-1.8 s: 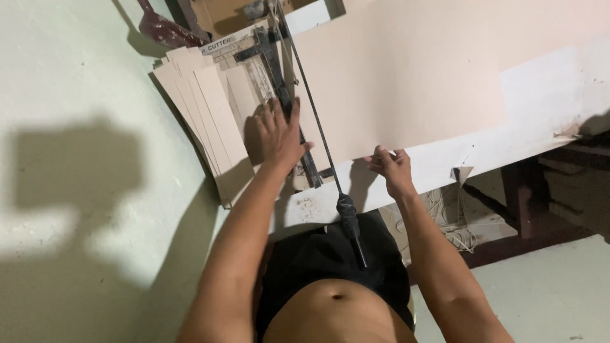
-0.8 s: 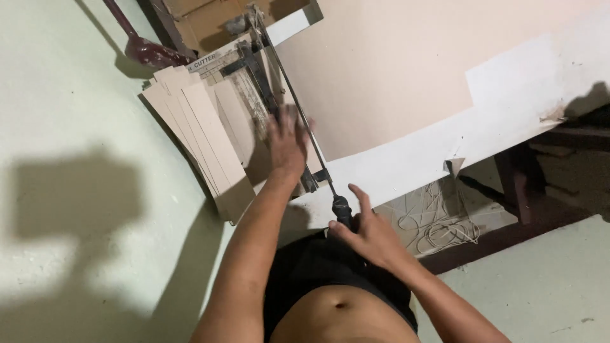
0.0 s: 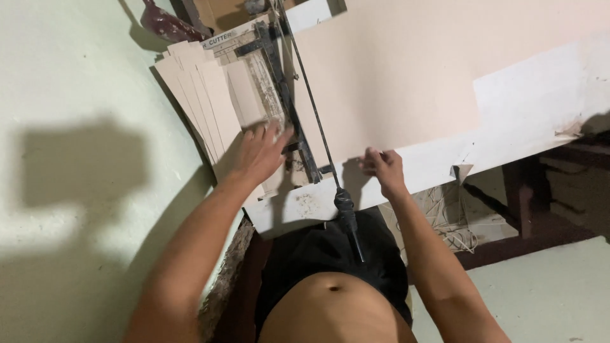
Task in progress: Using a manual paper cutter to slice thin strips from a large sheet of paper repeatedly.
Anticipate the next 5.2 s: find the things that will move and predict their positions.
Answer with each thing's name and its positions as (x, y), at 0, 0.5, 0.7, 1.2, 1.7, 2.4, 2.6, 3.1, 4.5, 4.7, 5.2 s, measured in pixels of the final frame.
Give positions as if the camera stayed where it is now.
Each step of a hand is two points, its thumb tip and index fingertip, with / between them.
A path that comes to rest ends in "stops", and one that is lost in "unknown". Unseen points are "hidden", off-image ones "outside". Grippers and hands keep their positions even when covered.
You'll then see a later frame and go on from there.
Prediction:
beige paper sheet: (381, 74) (373, 73) (374, 67) (382, 68) (382, 68) (370, 77) (369, 77) (360, 74) (367, 101) (357, 84) (355, 78)
beige paper strip: hidden hidden hidden (310, 122) (297, 109) (231, 122) (231, 122) (231, 122) hidden hidden hidden
beige paper strip: hidden hidden hidden hidden hidden hidden hidden hidden (255, 137) (250, 135) (247, 126)
left hand: (278, 156)/(282, 130) (313, 144)/(295, 97) (314, 144)/(296, 96) (315, 145)/(297, 98) (313, 167)/(312, 170) (304, 141)/(296, 105) (315, 141)/(294, 99) (312, 140)/(294, 93) (275, 194)/(276, 195) (265, 174)/(285, 158) (313, 139)/(292, 98)
right hand: (370, 148)/(370, 153) (349, 157)/(356, 162) (329, 215)/(345, 182) (340, 199)/(344, 175) (366, 172)/(369, 164) (375, 147)/(375, 148) (374, 143)/(371, 145) (336, 207)/(345, 181) (383, 158)/(384, 169) (368, 147)/(363, 156) (354, 157)/(362, 163)

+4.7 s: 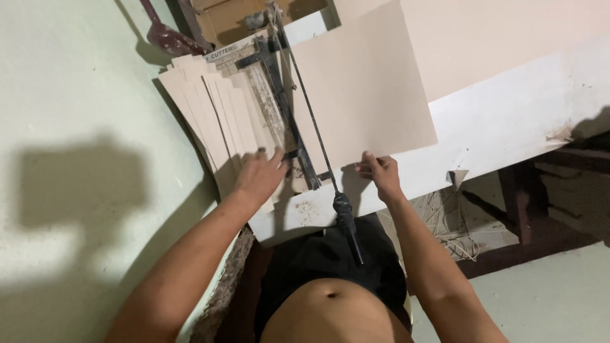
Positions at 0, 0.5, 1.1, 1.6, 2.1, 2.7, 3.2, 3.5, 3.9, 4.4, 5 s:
beige paper sheet: (353, 91) (351, 86) (359, 81) (361, 85) (344, 91) (351, 87) (351, 87) (355, 79) (345, 66) (337, 100) (331, 92)
beige paper strip: hidden hidden (307, 128) (249, 125) (244, 124) (244, 124) hidden hidden hidden hidden hidden
beige paper strip: hidden hidden hidden hidden hidden (303, 117) (296, 102) (250, 135) (252, 126) (250, 119) (250, 119)
left hand: (264, 179)/(284, 163) (311, 145)/(290, 106) (312, 145)/(308, 109) (266, 179)/(270, 182) (313, 150)/(296, 112) (312, 151)/(295, 106) (307, 140)/(313, 134) (277, 181)/(275, 188) (292, 170)/(294, 159) (298, 153)/(295, 130) (307, 144)/(291, 103)
right hand: (364, 152)/(359, 161) (351, 161)/(359, 167) (332, 220)/(351, 185) (388, 139)/(388, 146) (362, 150)/(358, 158) (337, 207)/(345, 181) (353, 198)/(352, 192) (380, 142)/(379, 145) (365, 125)/(367, 134) (354, 156)/(353, 169) (339, 150)/(337, 166)

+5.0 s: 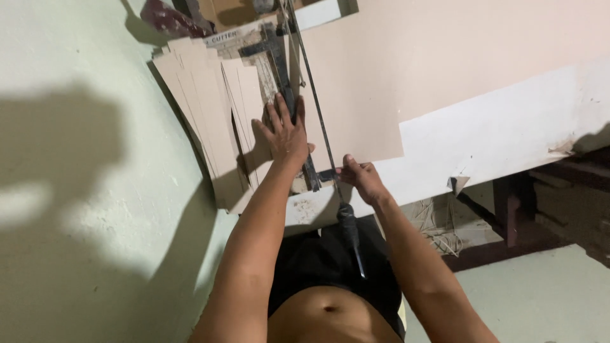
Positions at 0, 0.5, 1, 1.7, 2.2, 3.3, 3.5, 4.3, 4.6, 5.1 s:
beige paper sheet: (345, 93) (344, 95) (349, 92) (354, 92) (355, 89) (332, 93) (332, 93) (342, 92) (340, 92) (344, 84)
beige paper strip: hidden hidden hidden (310, 114) (299, 124) (254, 115) (254, 115) (254, 115) hidden hidden
beige paper strip: hidden hidden hidden hidden hidden hidden hidden (309, 101) (294, 118) (255, 128)
left hand: (314, 146)/(299, 100) (316, 151)/(300, 99) (314, 153)/(302, 101) (315, 153)/(303, 107) (316, 183)/(313, 193) (317, 151)/(302, 101) (313, 151)/(298, 102) (321, 155)/(326, 136) (309, 184)/(308, 184) (271, 181)/(275, 179)
right hand: (346, 153)/(342, 170) (343, 154)/(340, 171) (334, 218)/(346, 193) (334, 221)/(348, 191) (389, 150)/(402, 131) (380, 145)/(381, 125) (363, 169)/(373, 148) (342, 233)/(353, 202) (358, 148)/(379, 137) (375, 137)/(383, 122)

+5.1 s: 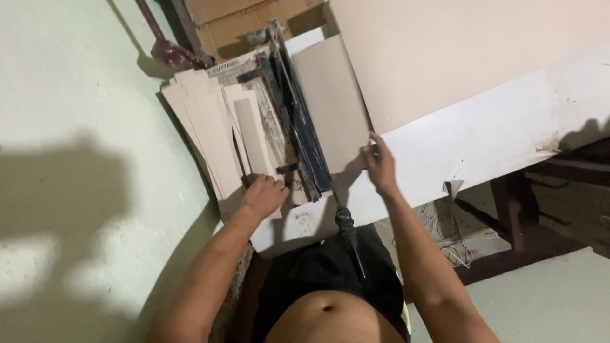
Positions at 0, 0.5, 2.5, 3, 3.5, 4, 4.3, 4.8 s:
beige paper sheet: (334, 103) (320, 125) (325, 114) (335, 122) (310, 120) (310, 119) (318, 119) (324, 117)
beige paper strip: hidden hidden (301, 122) (286, 143) (256, 139) (254, 132) (254, 132) hidden
left hand: (272, 196)/(276, 194) (287, 180)/(289, 166) (312, 169)/(322, 164) (303, 201)/(302, 208) (280, 189)/(288, 183) (313, 158)/(295, 126) (312, 159)/(294, 122) (311, 159)/(295, 115)
right hand: (366, 148)/(372, 134) (356, 165)/(358, 148) (342, 158)/(358, 139) (359, 157)/(363, 152) (341, 153)/(339, 143) (342, 151)/(335, 133) (347, 190)/(354, 171) (339, 222)/(345, 195)

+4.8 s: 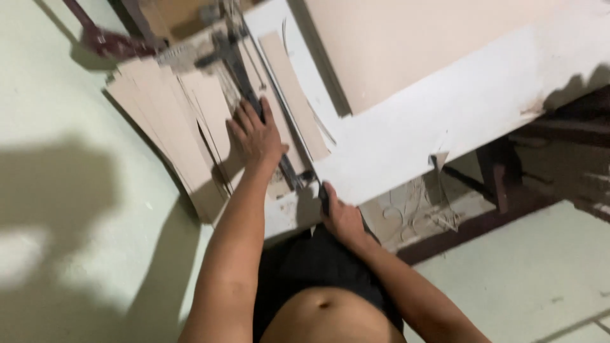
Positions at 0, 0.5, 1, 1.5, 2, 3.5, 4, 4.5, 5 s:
paper cutter blade arm with black handle: (307, 156) (311, 164) stops
beige paper sheet: (294, 97) (294, 97) (290, 80) (304, 105) (277, 103) (278, 103) (229, 139) stops
large beige paper sheet: hidden hidden hidden hidden hidden (452, 37) (452, 37) (452, 37) outside
beige paper strip: (278, 119) (277, 105) (269, 99) (229, 140) (219, 119) hidden hidden hidden hidden
left hand: (287, 143)/(263, 96) (290, 147)/(290, 129) (297, 158)/(297, 158) (251, 200)/(250, 204) (273, 154)/(272, 135) (304, 147)/(305, 143) (262, 182)/(265, 168) (362, 102)/(343, 77) (365, 74)/(332, 61)
right hand: (323, 207)/(328, 178) (327, 194)/(326, 179) (312, 137)/(327, 123) (326, 147)/(325, 133) (306, 136)/(296, 128) (325, 248)/(334, 198) (368, 175)/(365, 151) (413, 72)/(413, 77) (417, 62)/(420, 77)

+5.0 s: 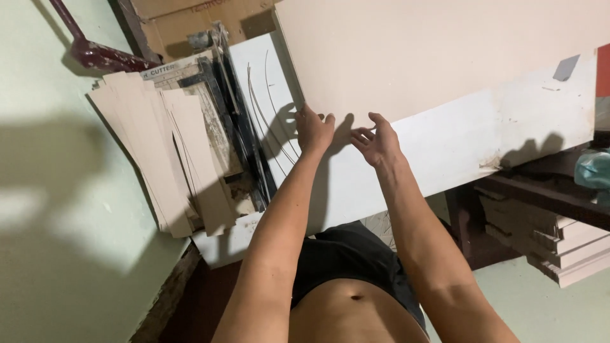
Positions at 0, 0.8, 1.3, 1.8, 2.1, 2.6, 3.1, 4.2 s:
paper cutter blade arm with black handle: (261, 160) (261, 160) (261, 160) (261, 160) (261, 160) (261, 160) (257, 182) (267, 191)
large beige paper sheet: (438, 52) (438, 40) (408, 113) (363, 112) (354, 112) (348, 111) (351, 111) (366, 113)
beige paper strip: hidden hidden hidden hidden hidden hidden (247, 132) (201, 147)
left hand: (329, 118)/(302, 103) (334, 115)/(325, 107) (229, 200)/(223, 187) (240, 189)/(233, 173) (244, 164)/(231, 131) (252, 169)/(232, 126) (251, 170)/(233, 122) (234, 175)/(233, 154)
right hand: (371, 115)/(378, 127) (383, 104)/(380, 124) (355, 189)/(358, 196) (304, 176)/(304, 182) (302, 172)/(301, 178) (284, 195)/(293, 196) (276, 237)/(284, 208) (322, 178)/(325, 179)

